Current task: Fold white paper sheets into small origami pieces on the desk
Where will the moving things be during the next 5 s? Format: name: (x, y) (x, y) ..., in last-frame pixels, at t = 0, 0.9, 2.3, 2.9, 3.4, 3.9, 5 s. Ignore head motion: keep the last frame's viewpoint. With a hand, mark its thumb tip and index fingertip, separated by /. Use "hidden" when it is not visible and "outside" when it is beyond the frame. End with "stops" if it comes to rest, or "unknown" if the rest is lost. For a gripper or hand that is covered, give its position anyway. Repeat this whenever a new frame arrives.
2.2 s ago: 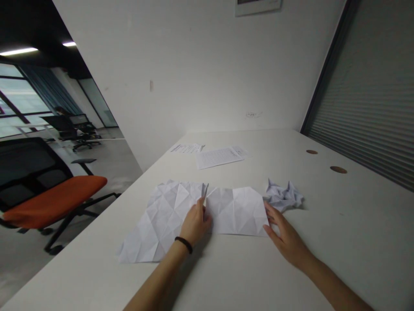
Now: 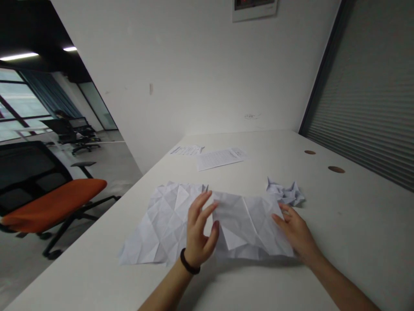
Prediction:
white origami paper sheet: (249, 225) (251, 236) (247, 243) (247, 243) (249, 245) (247, 245) (244, 254)
left hand: (214, 221)/(218, 204) (253, 259)/(251, 228) (254, 284)/(249, 229) (246, 269)/(250, 240) (230, 231)/(234, 228) (232, 240)/(231, 235) (227, 249)/(226, 217)
right hand: (273, 214)/(274, 205) (266, 224)/(268, 206) (253, 254)/(244, 226) (262, 255)/(252, 243) (265, 232)/(259, 231) (260, 241)/(260, 242) (266, 242)/(257, 228)

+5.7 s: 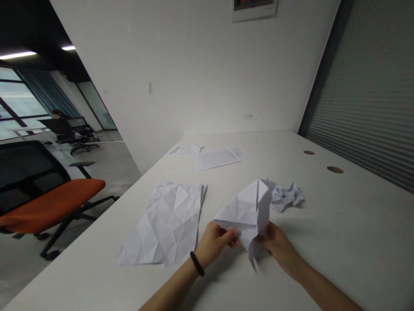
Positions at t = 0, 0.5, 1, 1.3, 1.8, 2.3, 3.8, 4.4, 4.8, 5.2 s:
white origami paper sheet: (250, 216) (245, 232) (248, 231) (248, 223) (248, 216) (249, 224) (248, 248) (246, 224) (246, 222) (246, 227)
left hand: (240, 229)/(239, 232) (215, 225)/(220, 205) (228, 247)/(249, 231) (219, 226)/(235, 216) (217, 221)/(232, 218) (225, 239)/(234, 229) (231, 235)/(241, 233) (236, 239)/(239, 231) (223, 226)/(230, 220) (235, 243)/(239, 224)
right hand: (250, 233)/(249, 224) (272, 232)/(253, 226) (283, 247)/(252, 230) (281, 239)/(256, 217) (282, 233)/(267, 221) (278, 242)/(269, 233) (261, 234)/(251, 234) (266, 239)/(259, 230) (270, 228)/(258, 222) (255, 242)/(252, 225)

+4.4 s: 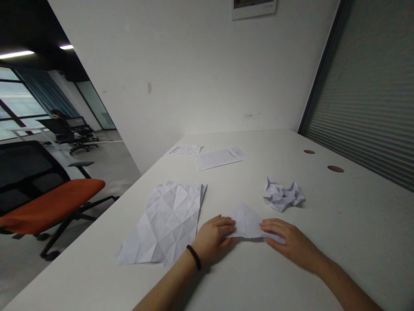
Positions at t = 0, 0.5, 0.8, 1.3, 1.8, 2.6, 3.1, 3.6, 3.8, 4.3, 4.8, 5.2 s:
white origami paper sheet: (246, 224) (246, 222) (246, 227) (251, 233) (254, 239) (250, 240) (249, 237) (251, 240) (251, 240) (251, 245) (250, 247) (251, 249)
left hand: (236, 239)/(240, 231) (224, 226)/(230, 220) (236, 243)/(240, 224) (247, 240)/(222, 205) (230, 234)/(249, 224) (239, 251)/(249, 231) (251, 254)/(251, 233) (256, 279)/(255, 233) (255, 270)/(253, 235) (243, 234)/(246, 238) (230, 231)/(242, 223) (234, 240)/(240, 213)
right hand: (267, 239)/(260, 230) (271, 228)/(259, 222) (255, 242)/(252, 225) (258, 230)/(250, 223) (272, 236)/(263, 229) (267, 250)/(248, 231) (255, 248)/(250, 244) (258, 243)/(250, 240) (262, 256)/(249, 237) (257, 232)/(254, 237) (260, 234)/(248, 231) (255, 242)/(247, 231)

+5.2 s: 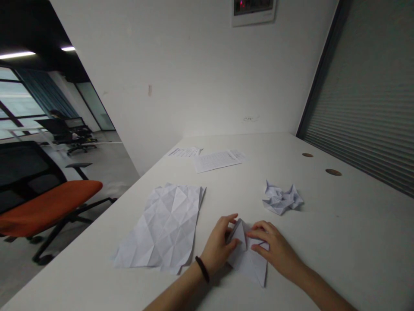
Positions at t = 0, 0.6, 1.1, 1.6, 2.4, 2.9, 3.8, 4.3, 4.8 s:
white origami paper sheet: (250, 253) (246, 229) (250, 231) (253, 247) (246, 234) (245, 231) (248, 244) (248, 243) (244, 246)
left hand: (233, 243)/(239, 216) (239, 235)/(232, 226) (246, 243)/(244, 231) (244, 279)/(249, 245) (234, 237)/(238, 227) (233, 244)/(242, 234) (238, 240)/(251, 236) (250, 275)/(249, 235) (237, 237)/(236, 246)
right hand: (254, 245)/(245, 235) (252, 242)/(248, 230) (250, 238)/(245, 232) (263, 237)/(255, 239) (257, 232)/(253, 221) (256, 239)/(246, 230) (262, 240)/(249, 237) (256, 261)/(247, 229) (253, 240)/(254, 247)

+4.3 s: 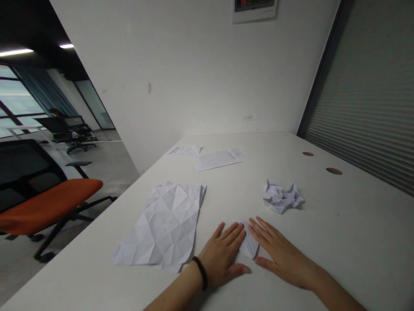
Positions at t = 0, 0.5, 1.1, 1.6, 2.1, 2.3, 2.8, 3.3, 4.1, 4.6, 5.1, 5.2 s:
white origami paper sheet: (249, 241) (245, 244) (248, 247) (248, 251) (251, 253) (249, 238) (247, 247) (248, 240) (246, 234) (246, 234) (249, 239) (247, 239)
left hand: (251, 273)/(250, 233) (239, 235)/(237, 244) (239, 245)/(244, 231) (235, 250)/(246, 221) (240, 247)/(245, 224) (239, 236)/(242, 238) (237, 237)/(244, 243) (248, 255)/(248, 249) (236, 247)/(245, 237) (241, 238)/(246, 231) (243, 235)/(252, 234) (245, 240)/(251, 236)
right hand: (258, 259)/(248, 227) (254, 238)/(255, 245) (250, 243)/(246, 230) (253, 246)/(245, 229) (255, 248)/(246, 229) (255, 240)/(254, 217) (260, 247)/(247, 250) (254, 247)/(245, 245) (255, 244)/(244, 239) (249, 238)/(243, 229) (258, 233)/(247, 229) (258, 234)/(248, 235)

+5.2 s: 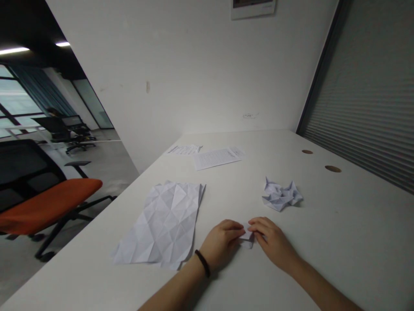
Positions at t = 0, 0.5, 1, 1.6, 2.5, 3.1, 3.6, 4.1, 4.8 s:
white origami paper sheet: (246, 237) (244, 235) (246, 239) (250, 246) (249, 232) stops
left hand: (243, 237)/(250, 234) (242, 246)/(243, 242) (236, 233)/(241, 224) (241, 242)/(247, 228) (248, 246)/(246, 218) (240, 235)/(243, 231) (239, 235)/(243, 224) (237, 239)/(248, 221) (241, 241)/(245, 220)
right hand: (257, 232)/(247, 233) (249, 242)/(247, 239) (249, 230)/(247, 228) (249, 242)/(246, 235) (253, 234)/(250, 235) (251, 231)/(247, 229) (249, 231)/(243, 226) (249, 235)/(245, 223) (249, 239)/(242, 223)

